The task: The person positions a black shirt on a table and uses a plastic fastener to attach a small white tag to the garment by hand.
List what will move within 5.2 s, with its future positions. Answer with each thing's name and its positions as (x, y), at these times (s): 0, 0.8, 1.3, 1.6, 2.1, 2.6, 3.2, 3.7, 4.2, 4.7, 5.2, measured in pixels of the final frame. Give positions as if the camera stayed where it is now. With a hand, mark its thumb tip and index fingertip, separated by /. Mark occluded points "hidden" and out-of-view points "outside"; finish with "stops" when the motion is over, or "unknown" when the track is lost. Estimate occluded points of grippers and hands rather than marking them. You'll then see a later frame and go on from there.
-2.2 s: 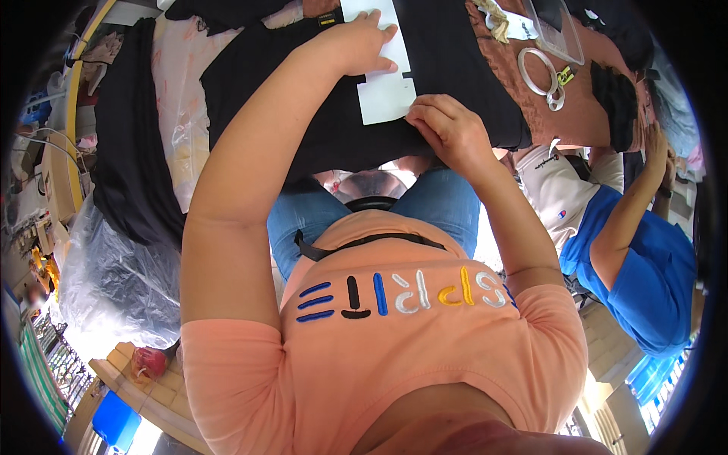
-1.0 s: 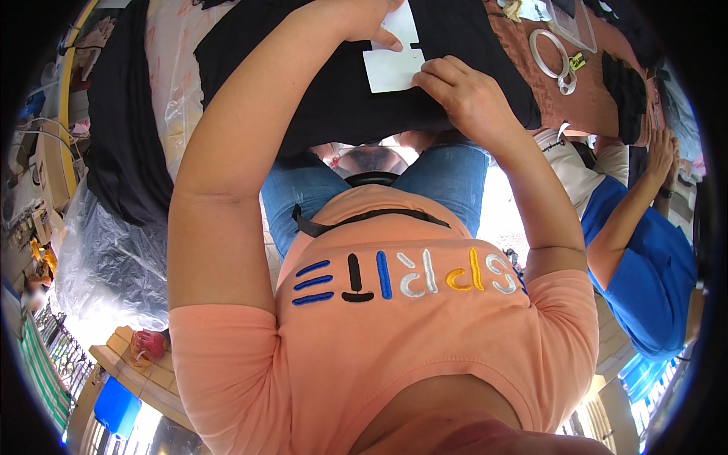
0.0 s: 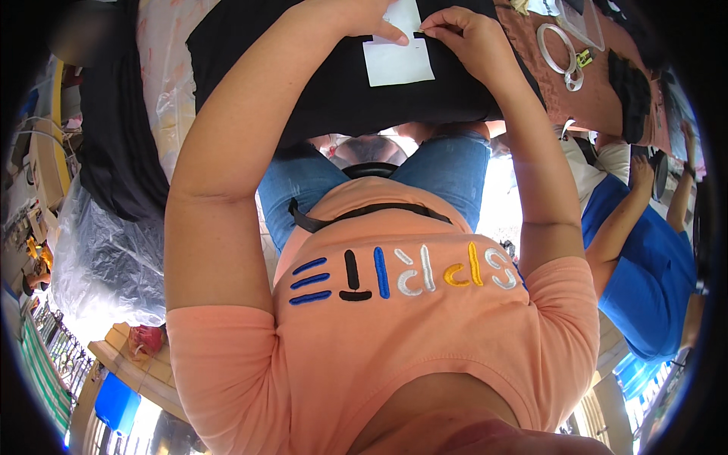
white notched paper template: (395, 36) (395, 36) (395, 36) (395, 36) (395, 36) (395, 36) (395, 36) (395, 36) outside hidden hidden
right hand: (435, 32)/(431, 22) (437, 86)/(422, 72) (437, 52)/(435, 43) (432, 35)/(436, 32) (439, 24)/(441, 21) (431, 34)/(436, 28) (438, 33)/(440, 30) (420, 95)/(424, 73) outside unknown

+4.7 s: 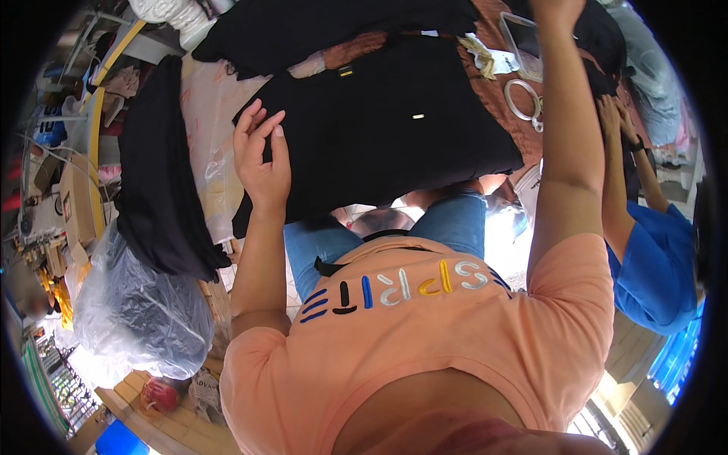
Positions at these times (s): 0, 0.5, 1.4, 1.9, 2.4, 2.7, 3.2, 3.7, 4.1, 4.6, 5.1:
small white tape strip: hidden hidden (551, 160) (430, 169) (425, 130) (421, 118) stops
left hand: (278, 129)/(283, 112) (307, 132)/(315, 118) (408, 154)/(419, 143) (430, 171)/(434, 171) (418, 120)/(415, 113) (415, 107)/(412, 105) (411, 108)/(411, 105) (410, 108)/(411, 106) (412, 108)/(412, 106) (396, 106)/(397, 91) (409, 149)/(421, 124)
right hand: outside (508, 41)/(509, 36) (548, 171)/(550, 168) (439, 198)/(436, 183) (432, 145)/(431, 137) (424, 133)/(426, 126) (423, 132)/(427, 125) (423, 131)/(427, 125) (424, 132)/(427, 125) (464, 121)/(454, 99) (441, 130)/(430, 119)

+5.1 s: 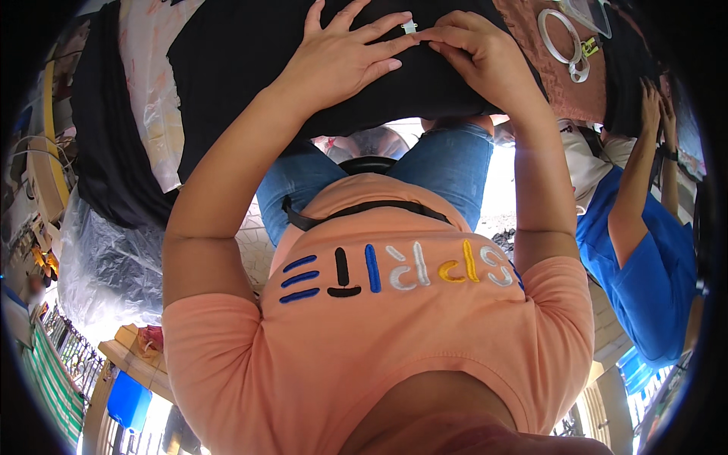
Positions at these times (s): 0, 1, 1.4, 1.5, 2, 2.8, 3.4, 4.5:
black T-shirt: (358, 80) (319, 39) (326, 47) (341, 50) stops
left hand: (394, 65)/(413, 34) outside outside outside (363, 25)/outside (377, 53)/(406, 33) (375, 48)/(401, 30) (291, 183)/(285, 175)
right hand: (441, 45)/(426, 30) outside outside outside (424, 40)/(423, 30) (440, 49)/(430, 36) (434, 32)/(418, 17) (442, 36)/(418, 12)

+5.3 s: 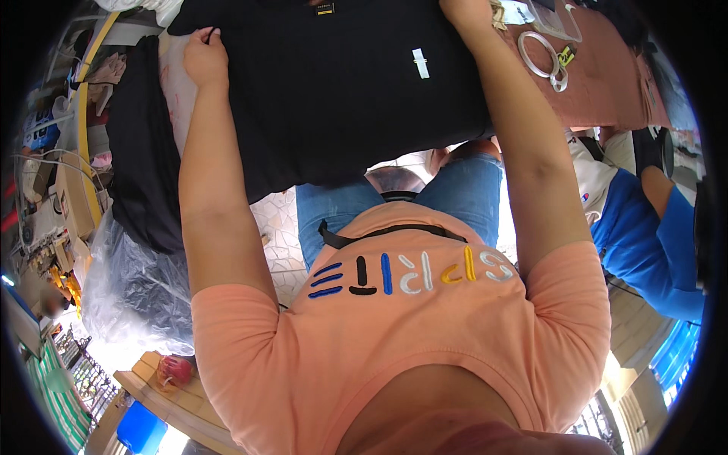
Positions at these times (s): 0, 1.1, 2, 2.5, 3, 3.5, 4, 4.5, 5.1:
black T-shirt: (347, 89) (378, 95) (378, 95) (378, 95) (378, 95) (378, 95) (378, 95) (378, 95) (361, 94)
needle with black thread: hidden hidden (404, 18) (414, 42) (437, 39) (464, 56) (467, 54) (500, 64) hidden
left hand: (220, 27)/(210, 29) (318, 88)/(297, 64) (369, 64)/(362, 39) (406, 57)/(408, 51) (426, 56)/(430, 48) (452, 81)/(451, 71) (435, 83)/(443, 82) (439, 95)/(445, 93) (224, 28)/(209, 29)
right hand: outside (556, 2)/outside (430, 20)/(414, 18) (437, 13)/(422, 10) (465, 22)/(451, 10) (486, 26)/(474, 10) (545, 18)/(541, 12) (573, 26)/(568, 16) outside

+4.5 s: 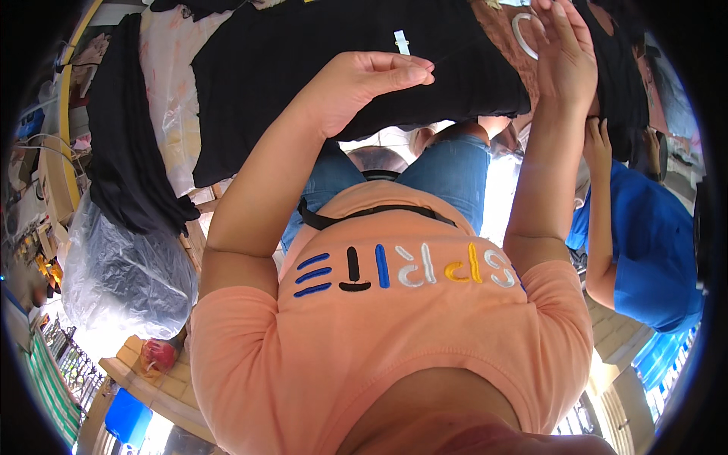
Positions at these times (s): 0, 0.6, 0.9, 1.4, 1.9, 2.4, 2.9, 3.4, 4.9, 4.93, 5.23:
black T-shirt: (353, 68) (338, 70) (359, 63) (363, 63) (371, 62) (371, 58) (367, 73) (366, 77) (373, 74) stops
small gold metal tag: (402, 42) (402, 42) (402, 42) (402, 42) (402, 42) (402, 42) (407, 34) (412, 27) stops
small white tape strip: (402, 43) (402, 43) (402, 43) (402, 43) (402, 43) (402, 43) (408, 24) (409, 29) stops
needle with black thread: (483, 40) hidden hidden hidden hidden hidden hidden (418, 29) hidden hidden hidden
left hand: (414, 67)/(422, 67) (201, 6)/(188, 7) outside outside outside outside (410, 32)/(400, 31) (407, 29)/(398, 30) stops
right hand: (566, 9)/outside outside outside outside outside outside outside (426, 31)/(421, 25) (434, 17)/(425, 16) (434, 17)/(426, 16) (428, 19)/(418, 18)

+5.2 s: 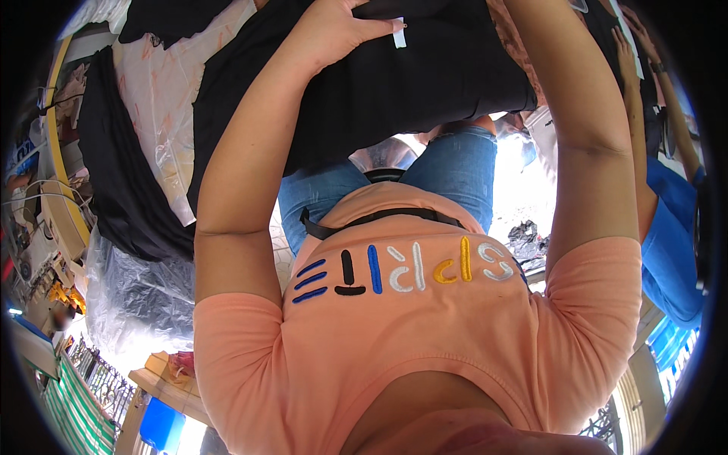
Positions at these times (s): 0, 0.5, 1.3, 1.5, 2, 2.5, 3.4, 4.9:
right hand: (416, 12)/(405, 10) (408, 13)/(398, 10) (415, 27)/(414, 19) (415, 9)/(419, 9) (456, 1)/outside (540, 3)/outside (429, 44)/(422, 35) (415, 31)/(412, 24)

